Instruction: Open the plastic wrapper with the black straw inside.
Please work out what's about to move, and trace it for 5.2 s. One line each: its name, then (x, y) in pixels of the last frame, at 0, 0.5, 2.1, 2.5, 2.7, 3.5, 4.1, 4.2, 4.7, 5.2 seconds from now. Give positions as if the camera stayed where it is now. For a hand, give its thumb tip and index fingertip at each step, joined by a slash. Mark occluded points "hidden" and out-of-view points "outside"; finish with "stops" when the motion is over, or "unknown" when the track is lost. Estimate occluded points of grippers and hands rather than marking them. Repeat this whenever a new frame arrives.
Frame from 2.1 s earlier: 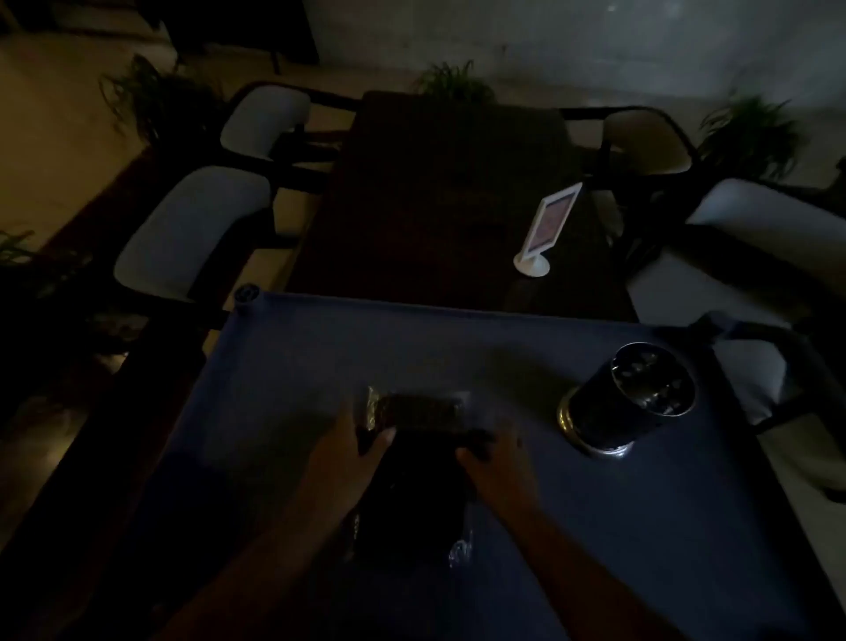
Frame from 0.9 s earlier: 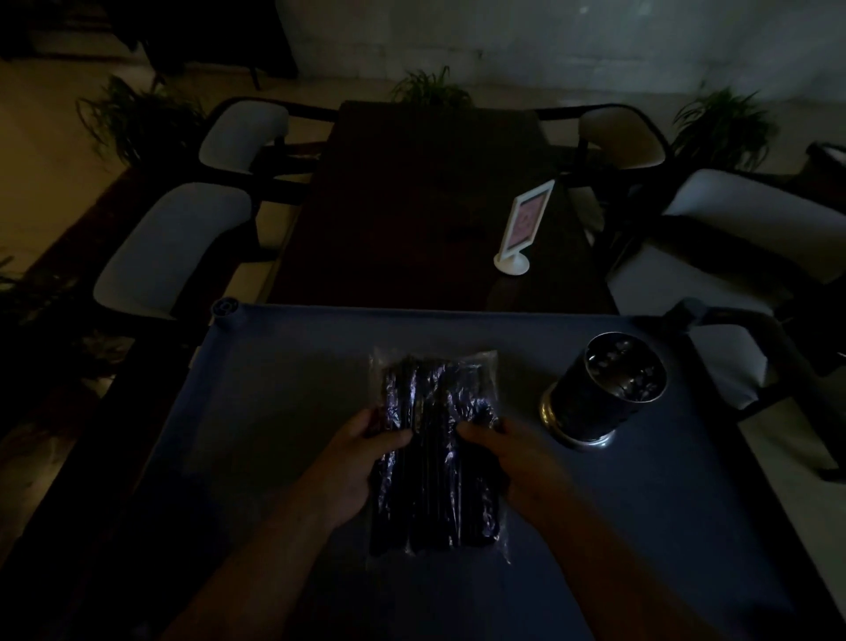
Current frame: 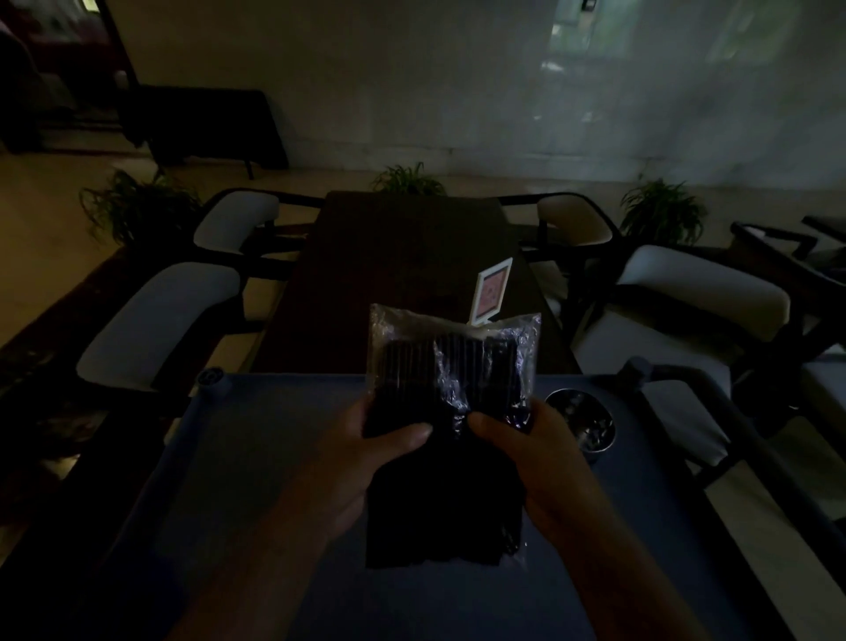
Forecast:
clear plastic wrapper: (449, 434) (444, 441) (411, 362) (428, 386) (428, 397) (448, 478) (456, 472) (461, 471) (472, 477) (467, 473)
bundle of black straws: (447, 452) (443, 461) hidden hidden hidden (444, 500) (449, 496) (454, 497) (464, 503) (461, 501)
right hand: (474, 424)/(474, 393) (467, 425)/(464, 401) (370, 389)/(407, 378) (395, 401)/(418, 413) (416, 398)/(431, 412) (471, 378)/(482, 399) (495, 341)/(500, 358) (501, 339)/(507, 354) (507, 326)/(511, 337) (485, 313)/(492, 326)

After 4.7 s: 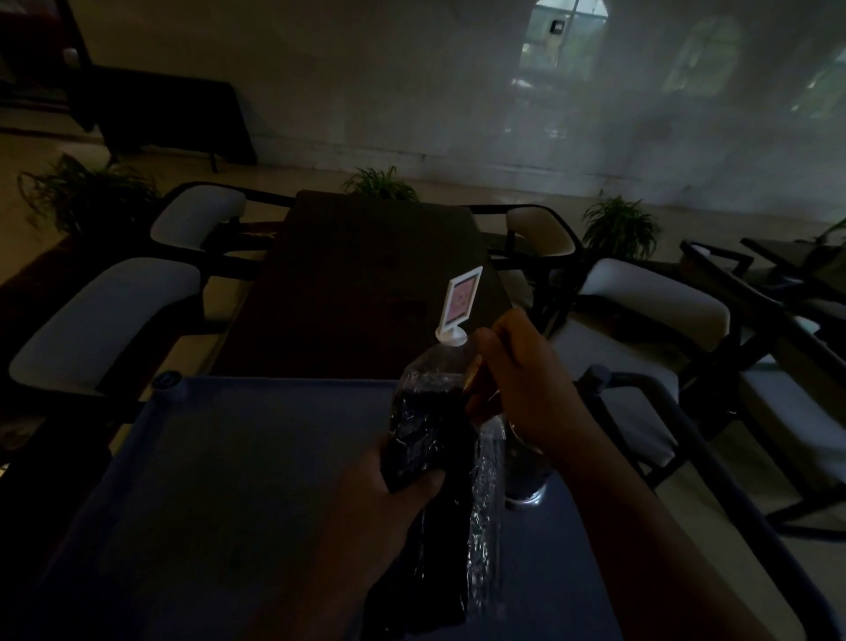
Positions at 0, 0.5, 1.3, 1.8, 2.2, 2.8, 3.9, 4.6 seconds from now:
clear plastic wrapper: (443, 482) (437, 478) (450, 473) (477, 470) (479, 479) (421, 433) (441, 418) (442, 429)
bundle of black straws: (434, 509) (431, 507) (444, 517) (467, 531) (468, 537) (419, 494) (435, 485) (441, 486)
left hand: (443, 471)/(430, 449) (433, 467)/(421, 438) (445, 496)/(431, 461) (459, 543)/(446, 484) (429, 529)/(412, 452) (409, 512)/(397, 446) (428, 486)/(411, 434) (436, 456)/(424, 423)
right hand: (479, 334)/(482, 345) (458, 321)/(464, 334) (436, 302)/(451, 304) (421, 305)/(437, 308) (415, 318)/(429, 326) (488, 334)/(445, 324) (510, 285)/(486, 295) (463, 456)/(450, 429)

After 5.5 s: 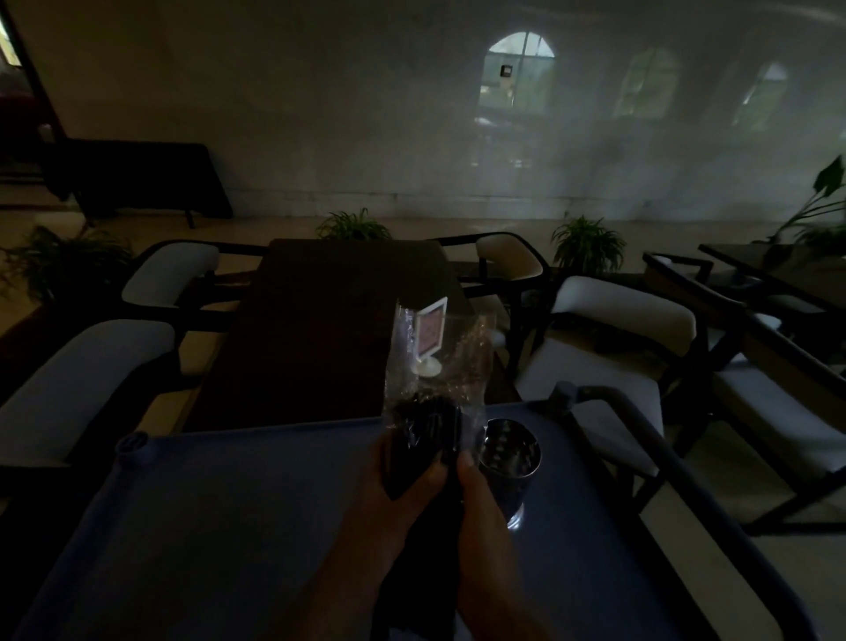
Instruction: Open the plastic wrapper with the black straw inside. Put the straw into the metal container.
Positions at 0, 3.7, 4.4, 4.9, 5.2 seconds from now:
clear plastic wrapper: (430, 449) hidden (517, 436) (521, 430) (524, 413)
bundle of black straws: (426, 509) hidden (512, 453) stops

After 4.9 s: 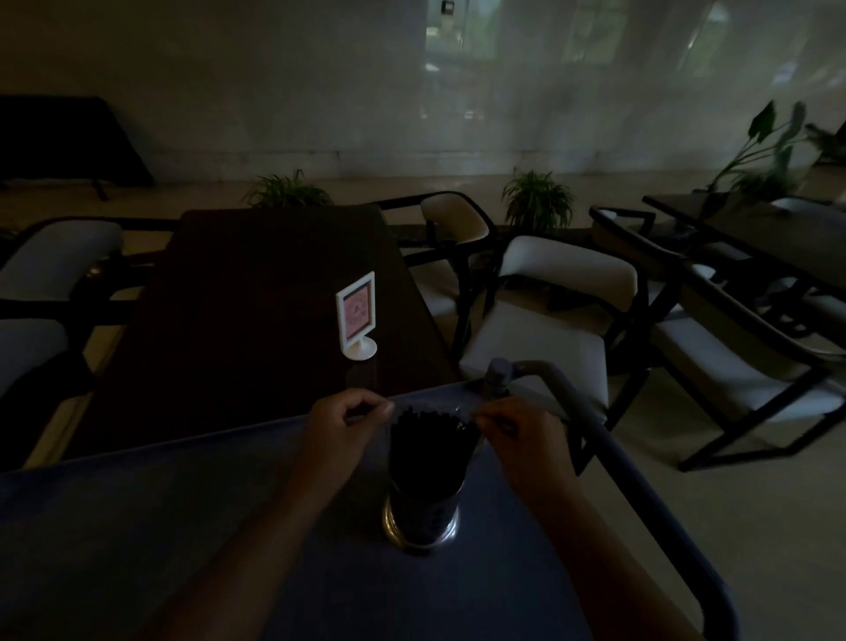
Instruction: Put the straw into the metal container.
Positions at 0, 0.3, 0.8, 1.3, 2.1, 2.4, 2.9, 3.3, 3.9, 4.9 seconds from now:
clear plastic wrapper: (431, 436) (431, 420) (436, 388) (375, 315) (178, 388) (194, 453) (222, 563) (241, 532) stops
bundle of black straws: (430, 457) (430, 457) (430, 457) (430, 457) (430, 457) (430, 457) (430, 457) (430, 457) (430, 457) (427, 437)
left hand: (389, 407)/(395, 408) (381, 383)/(381, 382) (381, 325)/(371, 327) (266, 216)/(270, 219) (14, 385)/(8, 385) (139, 540)/(155, 495) outside outside (388, 482)/(367, 425) (420, 459)/(419, 431)
right hand: (480, 421)/(475, 418) (489, 382)/(485, 386) (506, 325)/(508, 336) (481, 224)/(472, 221) (245, 314)/(230, 316) (277, 478)/(279, 472) (315, 621)/(309, 598) (359, 632)/(348, 628) (467, 476)/(468, 475) (430, 426)/(440, 419)

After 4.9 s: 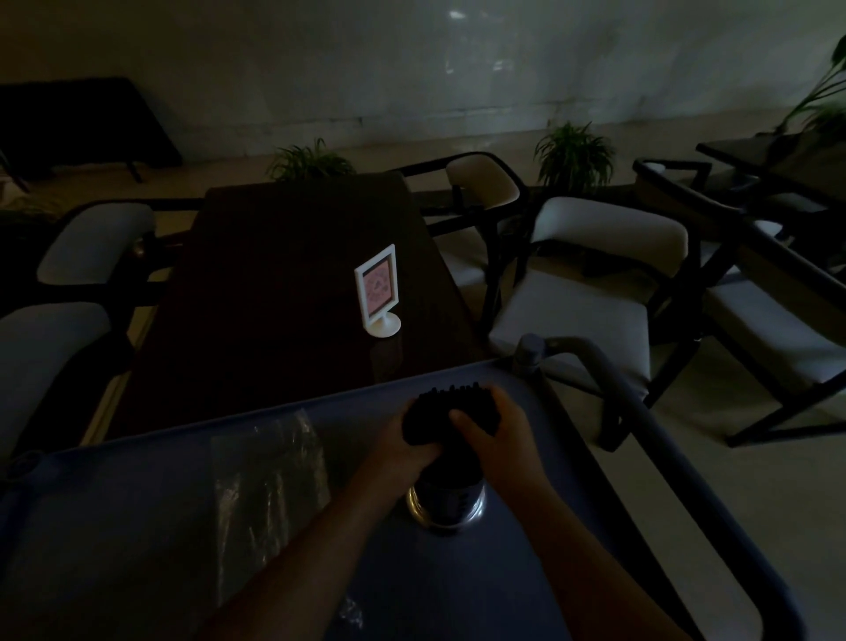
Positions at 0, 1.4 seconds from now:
bundle of black straws: (449, 426) (555, 333)
left hand: (443, 447)/(441, 418) (403, 405)/(389, 367)
right hand: (453, 413)/(464, 407) (572, 242)/(577, 233)

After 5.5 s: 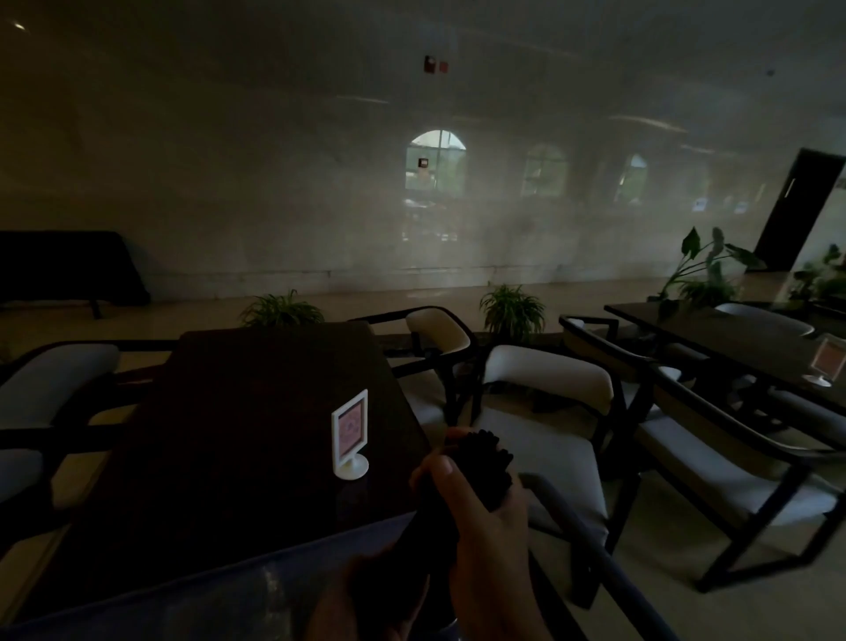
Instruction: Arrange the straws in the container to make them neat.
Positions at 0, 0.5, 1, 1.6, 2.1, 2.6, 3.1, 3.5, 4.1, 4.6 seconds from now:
bundle of black straws: (436, 522) (431, 521) (450, 528) (478, 569) (451, 558) (432, 574) (429, 578) (432, 581) (406, 554) (328, 501)
right hand: (423, 482)/(439, 439) (421, 467)/(430, 466) (450, 485)/(455, 486) (509, 512)/(515, 522) (463, 515)/(464, 519) (433, 565)/(438, 524) (431, 593)/(435, 556) (428, 591)/(433, 571) (436, 595)/(464, 523) (446, 563)/(443, 554)

